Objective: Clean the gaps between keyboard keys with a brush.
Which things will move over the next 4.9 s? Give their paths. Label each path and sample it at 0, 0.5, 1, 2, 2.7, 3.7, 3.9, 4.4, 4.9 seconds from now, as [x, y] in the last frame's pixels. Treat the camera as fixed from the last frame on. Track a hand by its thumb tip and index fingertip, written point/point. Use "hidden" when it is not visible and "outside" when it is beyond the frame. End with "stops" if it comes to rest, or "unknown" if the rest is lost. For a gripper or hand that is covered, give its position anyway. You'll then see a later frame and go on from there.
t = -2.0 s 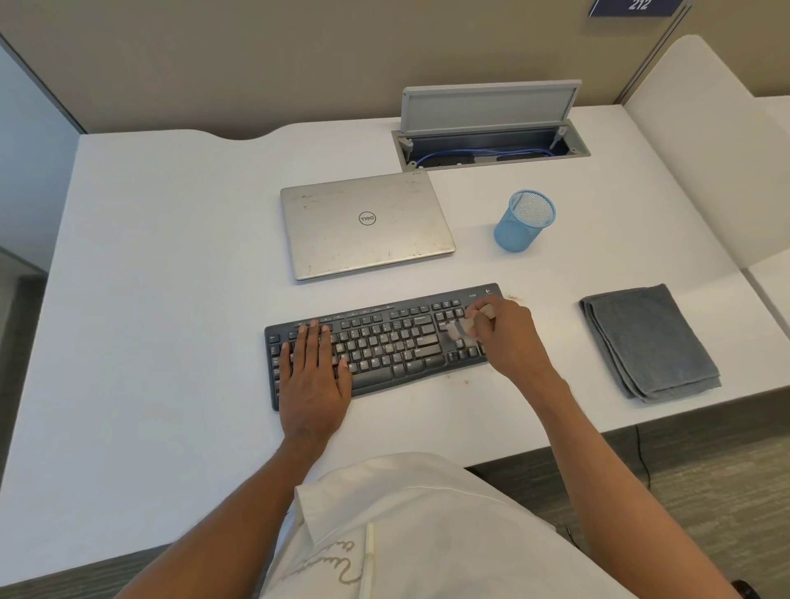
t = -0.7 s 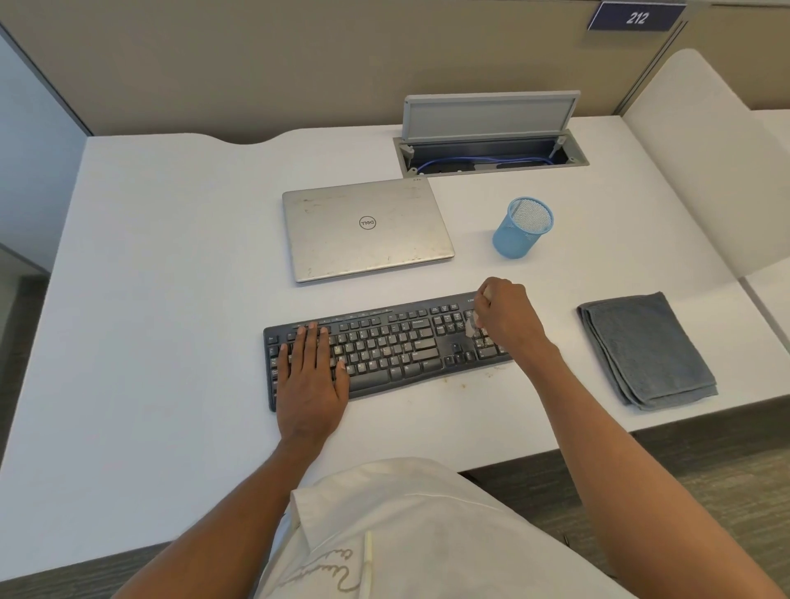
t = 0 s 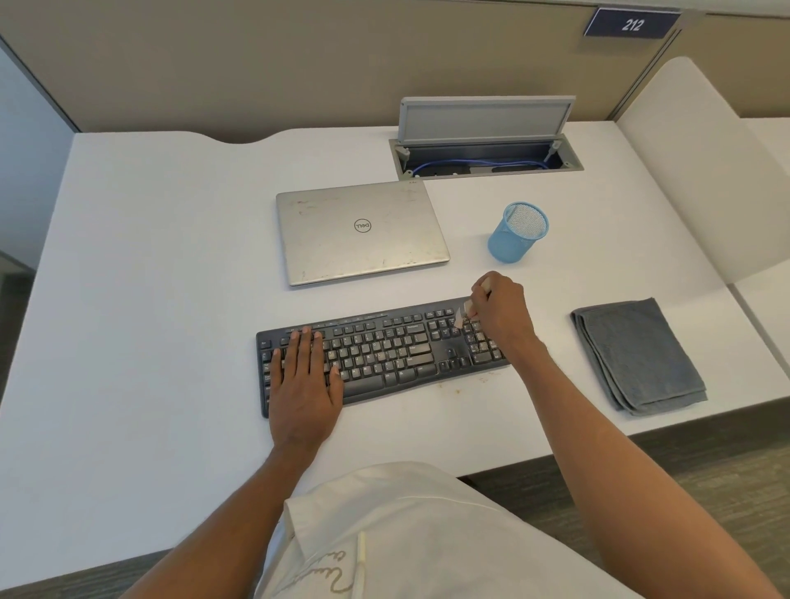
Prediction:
small wooden-handled brush: [467, 309] [473, 291] [475, 292] [481, 288] [479, 298] [482, 299] [494, 300] [480, 305] [476, 306]
right hand: [484, 293]/[478, 301] [491, 281]/[479, 284] [498, 283]/[487, 286] [499, 287]/[489, 286] [493, 287]/[487, 290] [499, 288]/[495, 289] [508, 289]/[505, 291] [494, 294]/[492, 297] [491, 295]/[489, 297]

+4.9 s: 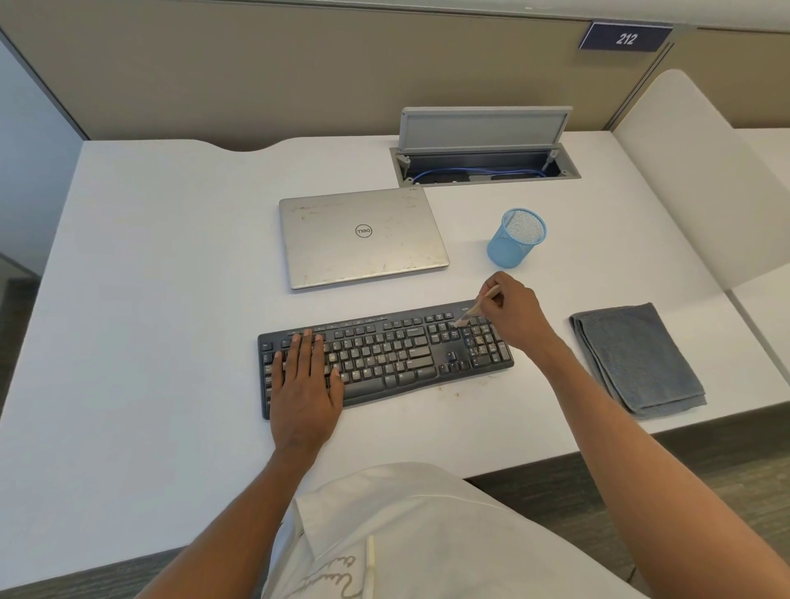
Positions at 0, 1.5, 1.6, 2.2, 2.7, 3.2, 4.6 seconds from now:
small wooden-handled brush: [475, 309] [482, 310] [488, 315] [487, 313] [484, 316] [485, 316] [494, 312]
right hand: [489, 298]/[487, 300] [495, 304]/[487, 310] [496, 303]/[489, 310] [496, 301]/[491, 308] [495, 301]/[492, 307] [496, 301]/[491, 309] [508, 303]/[499, 308]

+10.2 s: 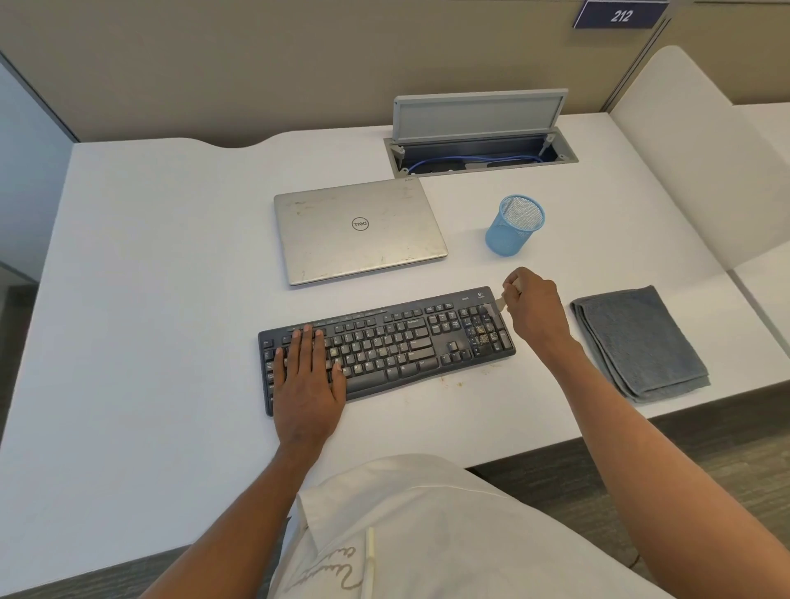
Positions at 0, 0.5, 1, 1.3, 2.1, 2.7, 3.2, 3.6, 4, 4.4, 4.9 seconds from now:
small wooden-handled brush: [502, 300] [506, 298] [508, 298] [510, 299] [500, 303] [503, 304] [487, 308] [476, 310] [492, 303] [489, 310] [490, 311]
right hand: [516, 286]/[510, 293] [522, 287]/[514, 293] [526, 288]/[517, 292] [528, 289]/[520, 293] [527, 302]/[507, 298] [528, 305]/[507, 298] [509, 304]/[491, 304] [496, 306]/[481, 309] [511, 292]/[501, 298] [498, 300]/[493, 307] [503, 298]/[496, 305]

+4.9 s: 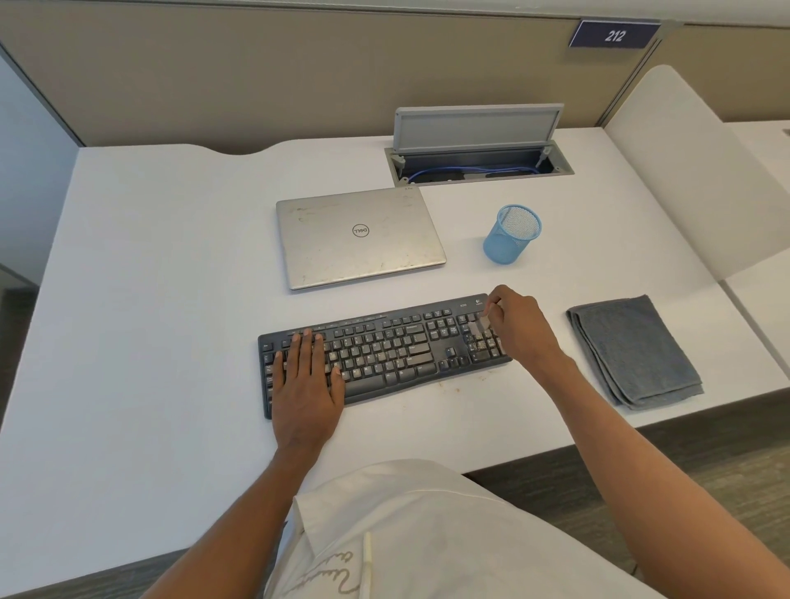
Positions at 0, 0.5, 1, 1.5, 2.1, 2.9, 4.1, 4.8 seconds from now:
small wooden-handled brush: [488, 317] [496, 316] [496, 314] [497, 313] [499, 314] [509, 325] [507, 320] [503, 315]
right hand: [501, 304]/[494, 311] [507, 302]/[501, 310] [506, 300]/[499, 308] [512, 299]/[505, 305] [517, 306]/[507, 310] stops

